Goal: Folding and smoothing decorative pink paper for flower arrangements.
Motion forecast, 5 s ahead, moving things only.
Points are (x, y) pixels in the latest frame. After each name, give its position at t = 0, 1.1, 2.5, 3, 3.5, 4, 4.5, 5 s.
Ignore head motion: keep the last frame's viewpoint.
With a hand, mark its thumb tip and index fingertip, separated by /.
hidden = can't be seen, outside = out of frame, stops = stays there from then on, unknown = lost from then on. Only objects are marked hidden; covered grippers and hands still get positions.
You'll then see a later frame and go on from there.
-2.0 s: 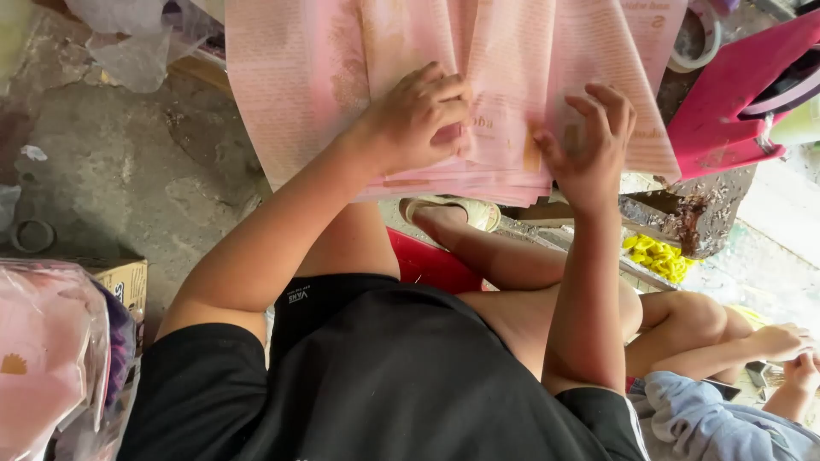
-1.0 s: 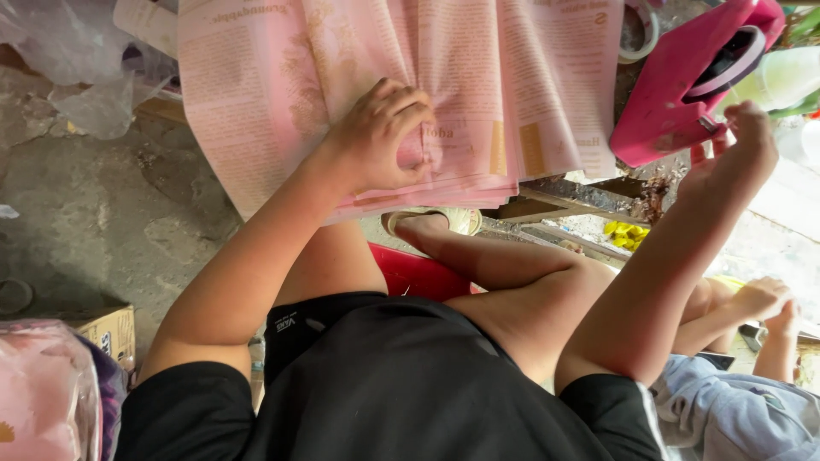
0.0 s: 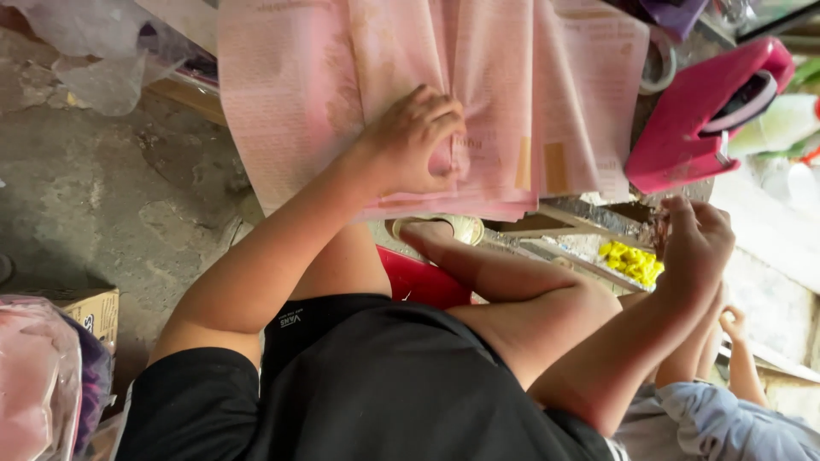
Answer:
pleated pink printed paper: (442, 90) (446, 100) (456, 106) (452, 107) (449, 111) (451, 111) (454, 114) (462, 114)
strip of clear tape: hidden (465, 154) (480, 149) (485, 115) (474, 143) (471, 141) (465, 145) (465, 144)
left hand: (456, 184)/(459, 131) (466, 128)/(460, 135) (482, 116)/(450, 132) (463, 136)/(450, 134) (440, 156)/(464, 136) (478, 126)/(453, 132) (457, 126)/(452, 128) (452, 123)/(457, 128)
right hand: (678, 202)/(664, 206) (472, 154)/(465, 173) (499, 150)/(499, 173) (508, 139)/(490, 142) (498, 153)/(488, 170) (492, 156)/(468, 167) (468, 154)/(466, 163) (462, 155)/(460, 169)

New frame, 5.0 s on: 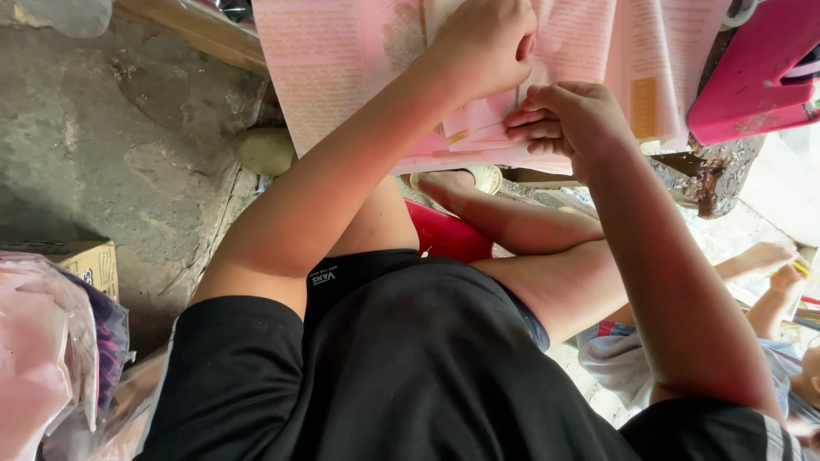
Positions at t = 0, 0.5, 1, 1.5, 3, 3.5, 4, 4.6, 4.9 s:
pleated pink printed paper: (528, 45) (539, 53) (535, 57) (536, 57) (535, 26) (527, 20) stops
left hand: (509, 57)/(515, 63) (517, 67)/(524, 53) (519, 69)/(524, 56) (516, 76)/(548, 67) (518, 88)/(534, 59) (531, 104)/(534, 50) stops
right hand: (527, 96)/(522, 112) (525, 97)/(523, 113) (521, 95)/(519, 117) (515, 95)/(514, 123) (544, 122)/(530, 99) (573, 149)/(541, 144) outside/(818, 114) (819, 87)/outside (791, 144)/(796, 148)

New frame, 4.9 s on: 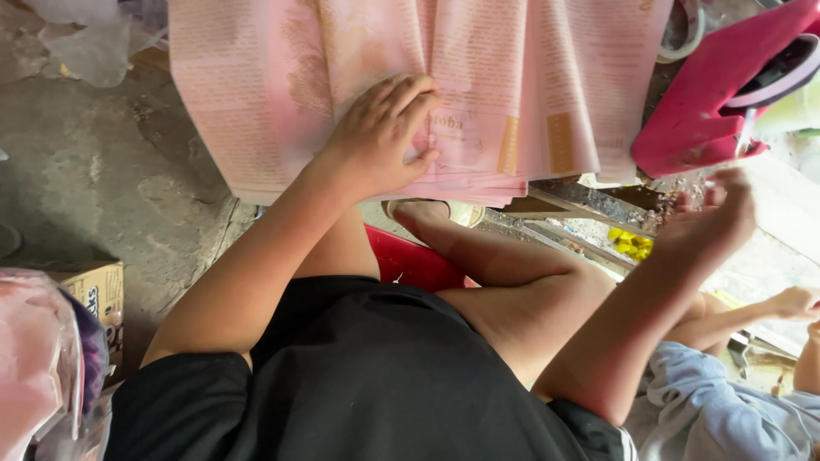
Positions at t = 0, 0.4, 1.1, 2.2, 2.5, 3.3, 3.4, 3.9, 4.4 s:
strip of clear tape: (744, 138) (655, 143) (434, 154) (434, 136) (433, 139) (434, 138) (435, 138) (432, 133) (434, 130)
left hand: (436, 151)/(437, 100) (434, 148)/(431, 97) (432, 148)/(422, 144) (424, 162)/(403, 165) (438, 168)/(406, 168) (426, 160)/(408, 162) (428, 159)/(410, 160) (421, 167)/(400, 173) (421, 159)/(398, 170)
right hand: (721, 183)/(727, 188) (725, 162)/(727, 175) (474, 161)/(462, 183) (447, 160)/(465, 170) (445, 160)/(460, 167) (449, 157)/(448, 162) (457, 150)/(449, 161) (448, 159)/(456, 138) (442, 153)/(461, 141)

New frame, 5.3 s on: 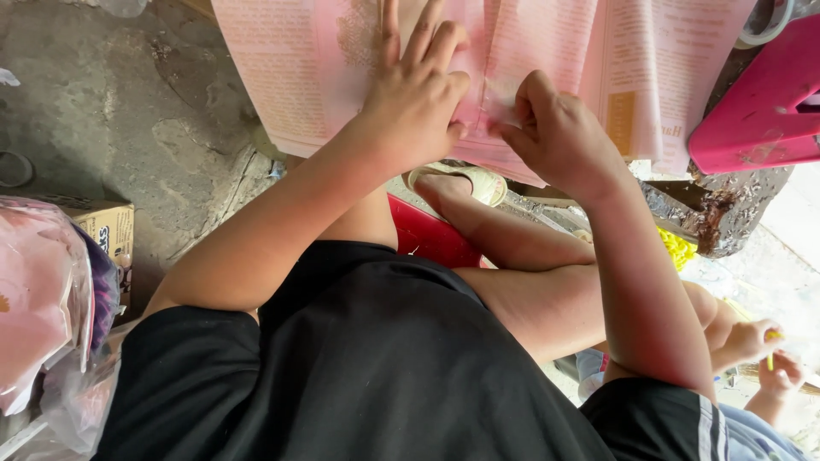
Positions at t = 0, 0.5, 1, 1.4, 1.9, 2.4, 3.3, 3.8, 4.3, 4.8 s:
pleated pink printed paper: (487, 49) (484, 41) (479, 69) (469, 79) (497, 57) (491, 45) (491, 49) (503, 74) (463, 99) (261, 71)
left hand: (466, 128)/(451, 97) (468, 217)/(459, 220) (444, 194)/(441, 175) (433, 257)/(445, 231) (473, 171)/(482, 126) (481, 170)/(480, 112) (407, 156)/(365, 101) (412, 213)/(402, 166) (397, 215)/(386, 208) (268, 168)/(253, 163)
right hand: (496, 129)/(531, 118) (458, 168)/(475, 132) (475, 200)/(498, 186) (489, 187)/(476, 192) (494, 147)/(498, 108) (489, 109)/(485, 77) (534, 127)/(601, 96) (525, 194)/(604, 175) (462, 240)/(473, 236) (420, 254)/(427, 229)

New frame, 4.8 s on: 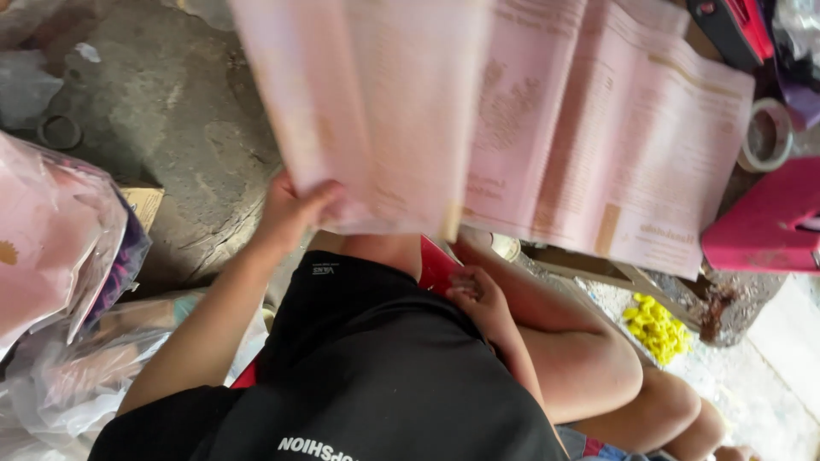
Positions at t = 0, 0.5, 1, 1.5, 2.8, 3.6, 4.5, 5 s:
pleated pink printed paper: (365, 102) (182, 37) outside outside stops
wide pink printed paper sheet: (564, 128) (564, 128) (564, 128) (564, 128) (564, 128) (564, 128) (524, 126) (503, 120)
left hand: (346, 182)/(331, 175) (212, 102)/(200, 90) outside (361, 35)/(353, 61) outside (375, 43)/(328, 24) (458, 99)/(463, 78) (592, 103)/(606, 56)
right hand: (448, 291)/(456, 270) (432, 280)/(429, 276) (431, 275)/(431, 273) (439, 274)/(438, 271) (362, 297)/(361, 295) (640, 283)/(627, 283) (615, 216)/(632, 199) (649, 202)/(670, 204)

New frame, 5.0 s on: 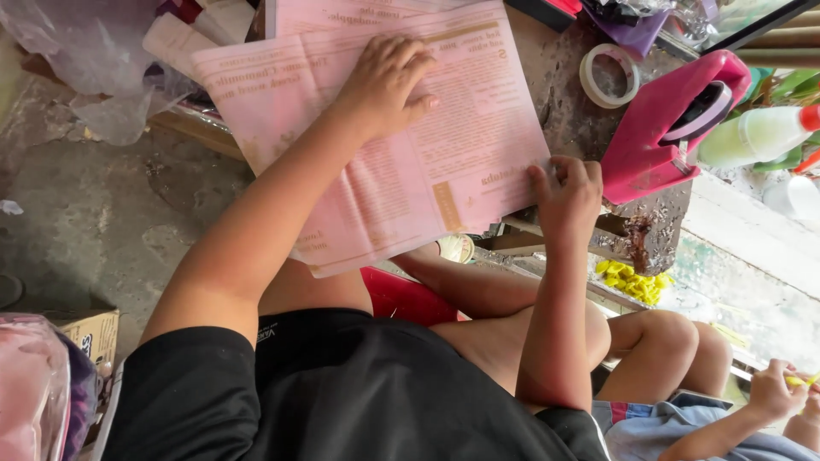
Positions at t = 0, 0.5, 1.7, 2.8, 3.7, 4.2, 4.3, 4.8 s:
wide pink printed paper sheet: (384, 141) (389, 145) (389, 147) (387, 146) (378, 150) (376, 147) (376, 146) (369, 149)
left hand: (437, 103)/(433, 59) (433, 105)/(431, 60) (449, 138)/(461, 82) (458, 164)/(444, 86) (453, 164)/(451, 54) stops
right hand: (533, 168)/(553, 163) (533, 177)/(551, 182) (457, 191)/(467, 201) (683, 150)/(679, 158) (592, 209)/(583, 213) (464, 109)/(470, 80) (462, 111)/(466, 86) (460, 110)/(464, 87)

